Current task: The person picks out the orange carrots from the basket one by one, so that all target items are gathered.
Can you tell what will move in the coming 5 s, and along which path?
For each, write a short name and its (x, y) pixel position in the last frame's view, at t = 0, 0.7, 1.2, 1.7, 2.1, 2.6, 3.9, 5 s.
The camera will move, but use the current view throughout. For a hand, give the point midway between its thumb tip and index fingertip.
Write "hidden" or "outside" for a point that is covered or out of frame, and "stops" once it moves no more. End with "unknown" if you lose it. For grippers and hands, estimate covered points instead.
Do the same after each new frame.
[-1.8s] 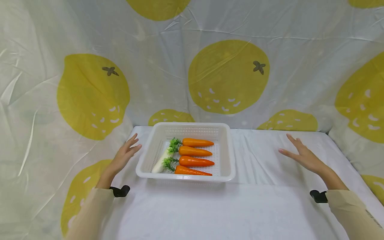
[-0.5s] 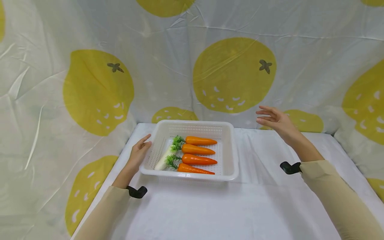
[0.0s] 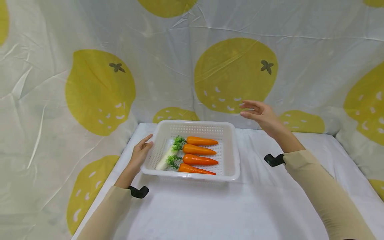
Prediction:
right hand: (238, 107) (211, 110) (201, 117) (195, 126) (192, 130) (191, 135) (193, 142) (190, 137)

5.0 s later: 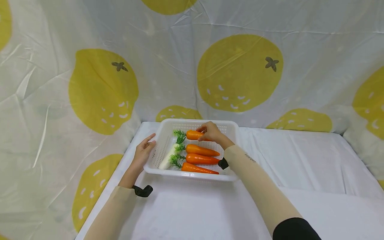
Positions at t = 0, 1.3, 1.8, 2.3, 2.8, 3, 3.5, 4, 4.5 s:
orange toy carrot: (199, 136) (225, 125) (246, 124) (263, 127) (269, 135) (270, 137) (268, 142) (265, 144) (265, 145)
right hand: (193, 136) (221, 125) (242, 124) (260, 128) (266, 135) (267, 138) (265, 142) (261, 144) (261, 143)

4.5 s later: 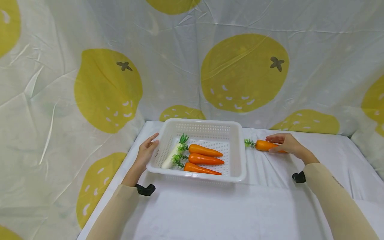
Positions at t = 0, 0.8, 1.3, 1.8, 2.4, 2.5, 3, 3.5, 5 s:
right hand: (265, 144) (259, 127) (242, 118) (221, 118) (201, 123) (199, 125) (194, 133) (194, 140) (197, 150)

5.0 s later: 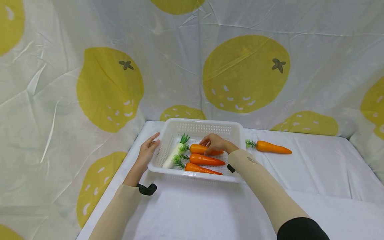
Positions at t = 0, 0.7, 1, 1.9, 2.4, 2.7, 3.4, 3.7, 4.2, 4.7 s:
orange toy carrot: (203, 149) (203, 145) (205, 143) (225, 135) (245, 135) (255, 138) (268, 150) (271, 153) (275, 156) (275, 160)
right hand: (198, 150) (198, 145) (200, 142) (220, 135) (241, 135) (251, 139) (263, 150) (267, 152) (271, 156) (270, 160)

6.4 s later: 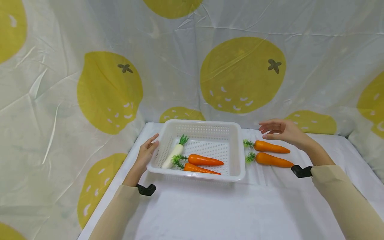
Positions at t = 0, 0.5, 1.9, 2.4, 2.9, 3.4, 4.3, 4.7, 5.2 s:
dark orange toy carrot: (202, 160) (202, 160) (202, 160) (202, 160) (202, 160) (202, 160) (200, 155) (200, 149) (204, 144)
right hand: (258, 132) (238, 123) (194, 133) (188, 145) (189, 152) (191, 159) (190, 154) (190, 149) (194, 144)

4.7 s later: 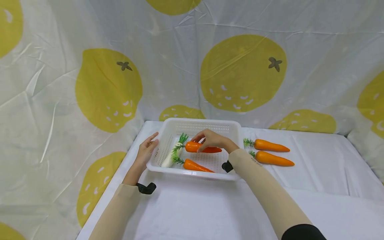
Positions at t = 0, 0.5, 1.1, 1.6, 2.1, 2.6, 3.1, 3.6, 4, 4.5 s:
dark orange toy carrot: (200, 147) (204, 142) (199, 142) (201, 139) (215, 138) (235, 143) (261, 153) (274, 167) (273, 171) (272, 173)
right hand: (190, 148) (194, 143) (189, 142) (191, 139) (206, 139) (227, 143) (254, 153) (267, 166) (266, 170) (264, 172)

